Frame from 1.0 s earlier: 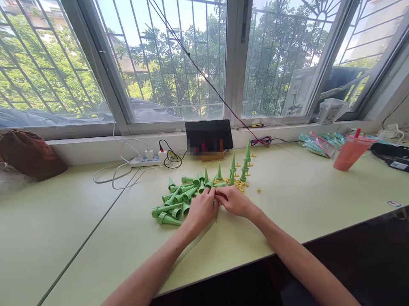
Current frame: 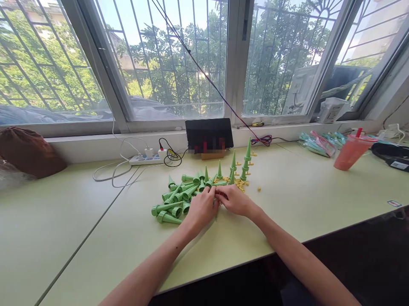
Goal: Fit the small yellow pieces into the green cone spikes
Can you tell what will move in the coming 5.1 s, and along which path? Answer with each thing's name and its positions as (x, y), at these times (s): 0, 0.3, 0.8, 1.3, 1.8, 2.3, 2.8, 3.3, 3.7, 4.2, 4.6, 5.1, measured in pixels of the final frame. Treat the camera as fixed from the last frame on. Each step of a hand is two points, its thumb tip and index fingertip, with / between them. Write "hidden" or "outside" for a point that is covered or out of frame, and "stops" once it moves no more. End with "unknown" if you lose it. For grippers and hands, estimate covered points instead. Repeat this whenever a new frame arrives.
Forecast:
left hand: (215, 199)/(216, 196) (216, 198)/(216, 195) (216, 199)/(216, 195) (216, 198)/(216, 196) (215, 199)/(216, 196) (215, 199)/(216, 197) (215, 199)/(216, 197) (216, 195)/(218, 191) (215, 191)/(216, 185) stops
right hand: (217, 194)/(218, 201) (217, 195)/(219, 202) (217, 195)/(218, 202) (218, 195)/(218, 202) (218, 196)/(218, 202) (218, 196)/(219, 202) (218, 194)/(221, 201) (218, 191)/(221, 197) (219, 187)/(219, 193) stops

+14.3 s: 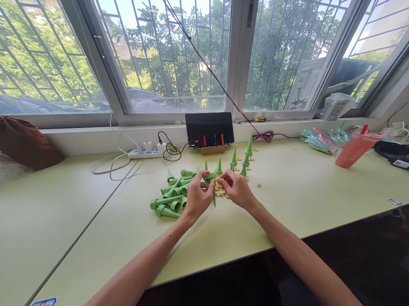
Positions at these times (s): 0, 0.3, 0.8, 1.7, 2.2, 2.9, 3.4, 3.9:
right hand: (219, 180)/(222, 183) (219, 178)/(224, 185) (219, 178)/(223, 186) (218, 179)/(223, 187) (219, 177)/(224, 186) (221, 176)/(228, 188) (220, 178)/(224, 188) (219, 179)/(222, 183)

